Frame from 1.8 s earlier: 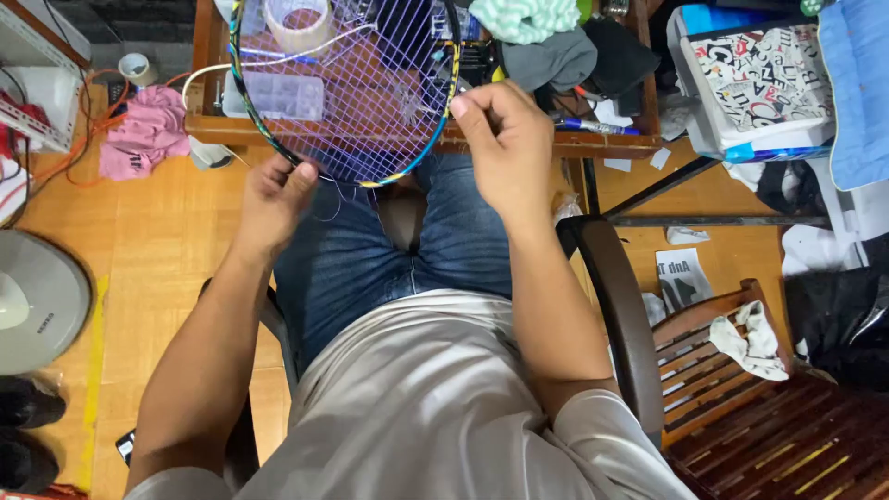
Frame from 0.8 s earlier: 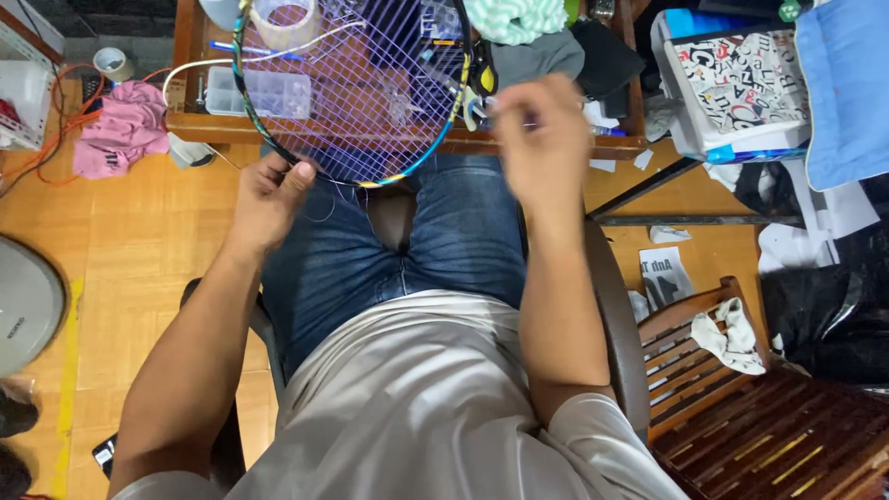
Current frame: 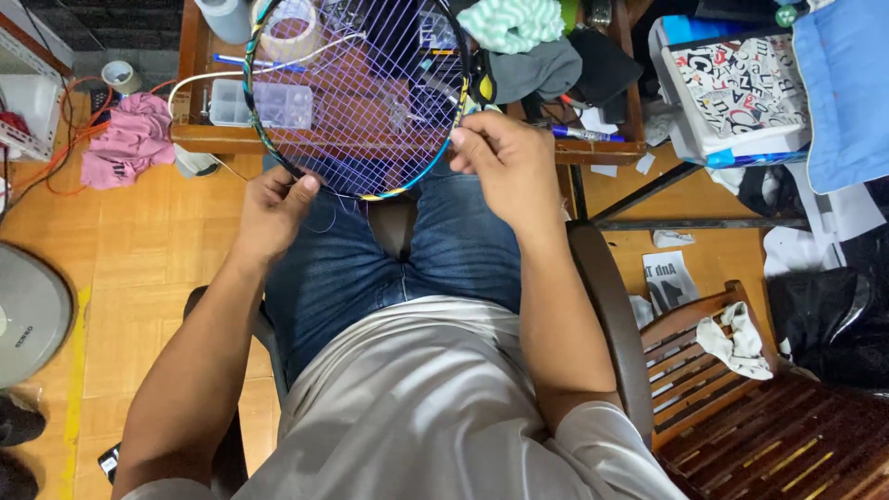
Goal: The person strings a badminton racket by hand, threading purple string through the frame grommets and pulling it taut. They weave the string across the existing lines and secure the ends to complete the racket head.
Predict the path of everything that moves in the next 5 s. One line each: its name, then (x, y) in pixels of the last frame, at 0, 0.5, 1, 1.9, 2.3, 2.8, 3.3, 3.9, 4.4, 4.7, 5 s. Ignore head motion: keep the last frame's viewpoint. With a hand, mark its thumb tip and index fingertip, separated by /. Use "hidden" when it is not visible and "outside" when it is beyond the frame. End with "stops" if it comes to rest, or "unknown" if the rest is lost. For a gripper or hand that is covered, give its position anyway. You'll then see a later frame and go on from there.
badminton racket: (356, 83) (341, 81) (336, 78) (338, 78) (337, 74) (365, 81) (368, 97) (375, 83) (384, 86) (386, 86) (345, 80)
purple racket string: (461, 125) (562, 130) (456, 106) (505, 124) (471, 156) (462, 131) (457, 145) (468, 141) (479, 143) (475, 148) (574, 141)
left hand: (315, 179)/(318, 184) (304, 175)/(308, 179) (302, 171)/(307, 176) (301, 171)/(307, 178) (303, 173)/(310, 178) (309, 185)/(303, 158) (316, 175)/(318, 156) (324, 178)/(318, 170) (329, 178)/(324, 170) (329, 179)/(326, 170) (305, 169)/(297, 163)
right hand: (456, 126)/(453, 129) (689, 140)/(685, 132) (452, 112)/(461, 91) (600, 117)/(611, 101) (528, 103)/(528, 107) (592, 134)/(600, 124) (475, 145)/(463, 135) (472, 138)/(469, 137) (474, 153)/(475, 152) (488, 156)/(482, 155) (754, 175)/(723, 173)

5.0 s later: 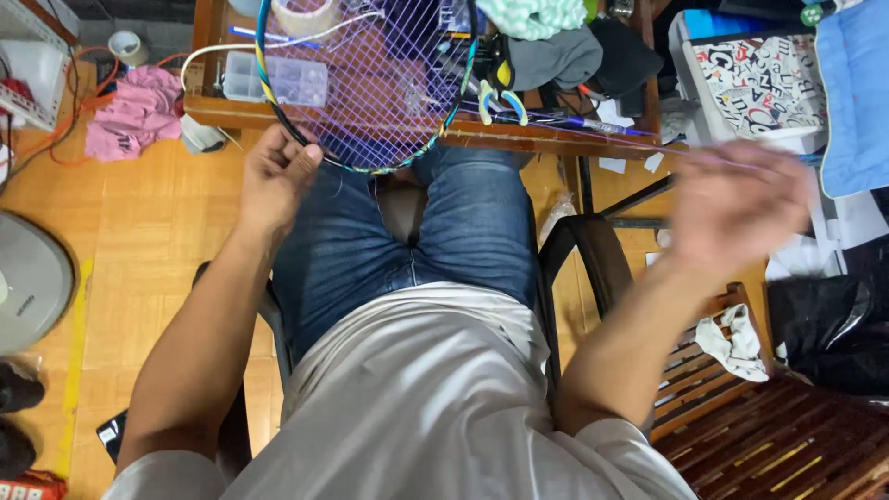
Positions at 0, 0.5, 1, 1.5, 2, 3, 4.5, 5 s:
badminton racket: (367, 61) (380, 67) (382, 82) (385, 72) (376, 67) (336, 49) (373, 56) (336, 62)
purple racket string: (597, 135) (494, 103) (589, 153) (485, 119) (624, 150) (454, 97) (486, 113) (619, 134)
left hand: (322, 150)/(314, 144) (331, 150)/(325, 142) (324, 164)/(318, 156) (332, 155)/(328, 148) (320, 148)/(300, 127) (301, 143)/(317, 149) (331, 157)/(330, 158) (301, 145)/(302, 155)
right hand: (784, 178)/(752, 174) (510, 108)/(515, 101) (738, 157)/(739, 160) (488, 125)/(493, 120) (840, 198)/(839, 198) (467, 99)/(456, 89) (492, 122)/(481, 129) (845, 183)/(819, 184)

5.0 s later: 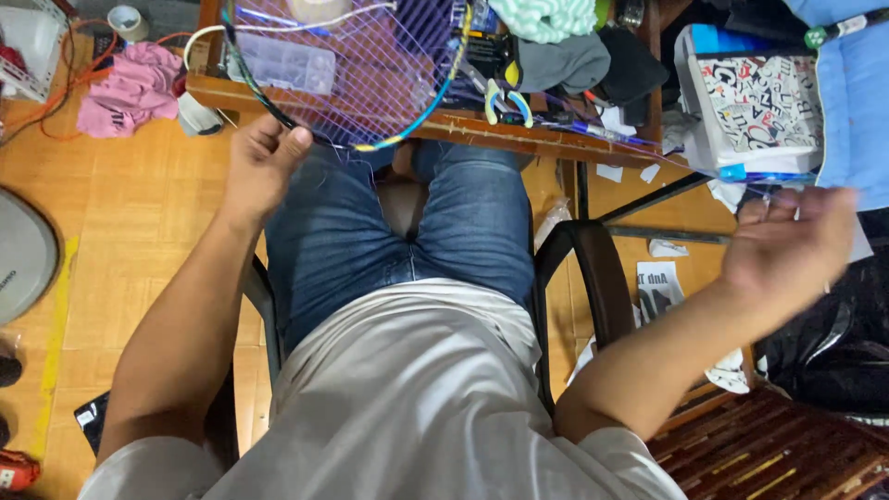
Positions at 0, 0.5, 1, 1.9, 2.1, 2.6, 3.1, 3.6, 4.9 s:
badminton racket: (344, 49) (352, 43) (339, 50) (343, 37) (321, 35) (406, 76) (398, 73) (395, 53) (340, 50)
purple racket string: (625, 142) (478, 91) (618, 142) (593, 112) (589, 114) (410, 94) (477, 140) (483, 130) (524, 137)
left hand: (303, 132)/(303, 143) (314, 138)/(317, 138) (302, 135)/(305, 140) (308, 142)/(311, 133) (302, 136)/(300, 124) (329, 148)/(329, 130) (338, 151)/(341, 146) (338, 150)/(338, 148) (303, 130)/(304, 131)
right hand: (844, 204)/(819, 204) (478, 93)/(487, 79) (833, 205)/(837, 202) (752, 156)/(753, 160) (749, 190)/(752, 191) (518, 146)/(501, 135) (487, 140)/(480, 132) (482, 131)/(480, 128) (718, 159)/(751, 166)

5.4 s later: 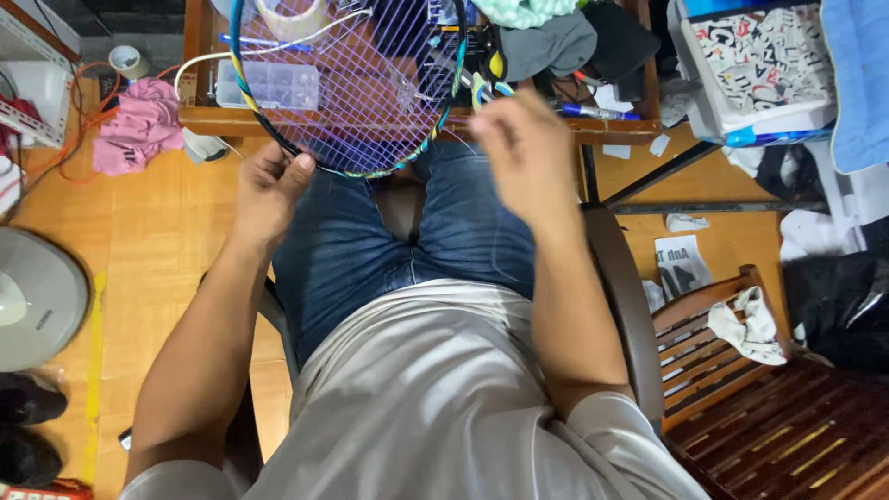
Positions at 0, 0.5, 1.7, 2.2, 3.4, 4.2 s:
badminton racket: (349, 64) (349, 74) (345, 60) (342, 59) (410, 71) (348, 76)
purple racket string: (465, 136) (542, 133) (518, 129) (469, 140) (372, 179) (393, 220)
left hand: (309, 157)/(310, 158) (310, 158)/(311, 161) (312, 155)/(313, 159) (311, 156)/(311, 159) (344, 169)/(339, 157) (313, 163)/(313, 152)
right hand: (481, 126)/(487, 124) (681, 134)/(683, 124) (629, 114)/(630, 96) (549, 114)/(550, 111) (506, 145)/(498, 136) (539, 120)/(532, 106)

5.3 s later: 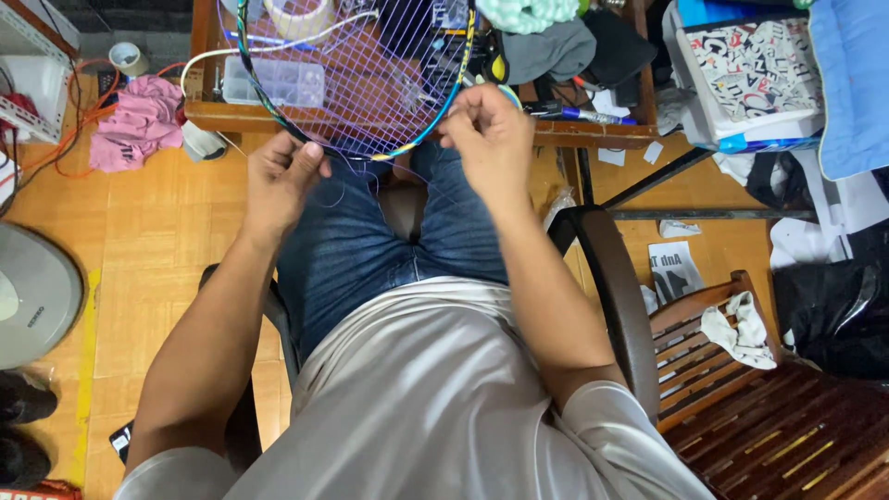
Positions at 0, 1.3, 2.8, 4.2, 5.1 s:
badminton racket: (356, 53) (357, 40) (306, 61) (314, 60) (298, 50)
purple racket string: (453, 111) (456, 106) (462, 102) (551, 122) (546, 118)
left hand: (316, 144)/(320, 153) (325, 151)/(329, 150) (290, 148)/(294, 153) (290, 152)/(296, 152) (283, 147)/(289, 147)
right hand: (454, 109)/(453, 111) (458, 114)/(452, 113) (530, 100)/(531, 98) (696, 138)/(706, 127) (706, 142)/(708, 136)

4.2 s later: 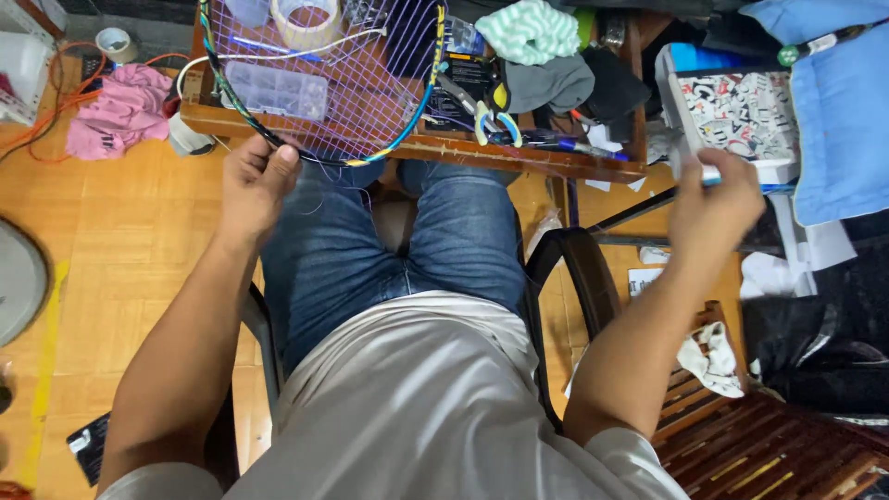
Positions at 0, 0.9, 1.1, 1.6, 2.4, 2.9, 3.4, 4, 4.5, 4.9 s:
badminton racket: (324, 56) (308, 44) (300, 55) (360, 44) (376, 63) (373, 45) (379, 53) (330, 39) (324, 53) (352, 50)
purple racket string: (556, 139) (550, 135) (554, 158) (352, 162) (453, 138) (460, 131) (466, 132) (512, 129) (511, 124) (446, 128)
left hand: (291, 147)/(296, 148) (283, 142)/(289, 143) (272, 142)/(279, 146) (318, 160)/(309, 138) (319, 149)/(311, 118) (323, 151)/(313, 135) (328, 156)/(318, 141) (293, 140)/(284, 127) (291, 136)/(279, 120) (307, 144)/(298, 124)
right hand: (696, 168)/(706, 158) (704, 172)/(706, 166) (732, 221)/(749, 215) (460, 129)/(464, 100) (462, 133)/(457, 124) (469, 137)/(464, 130) (473, 142)/(463, 140) (659, 168)/(639, 163) (665, 162)/(700, 152) (453, 135)/(460, 134)

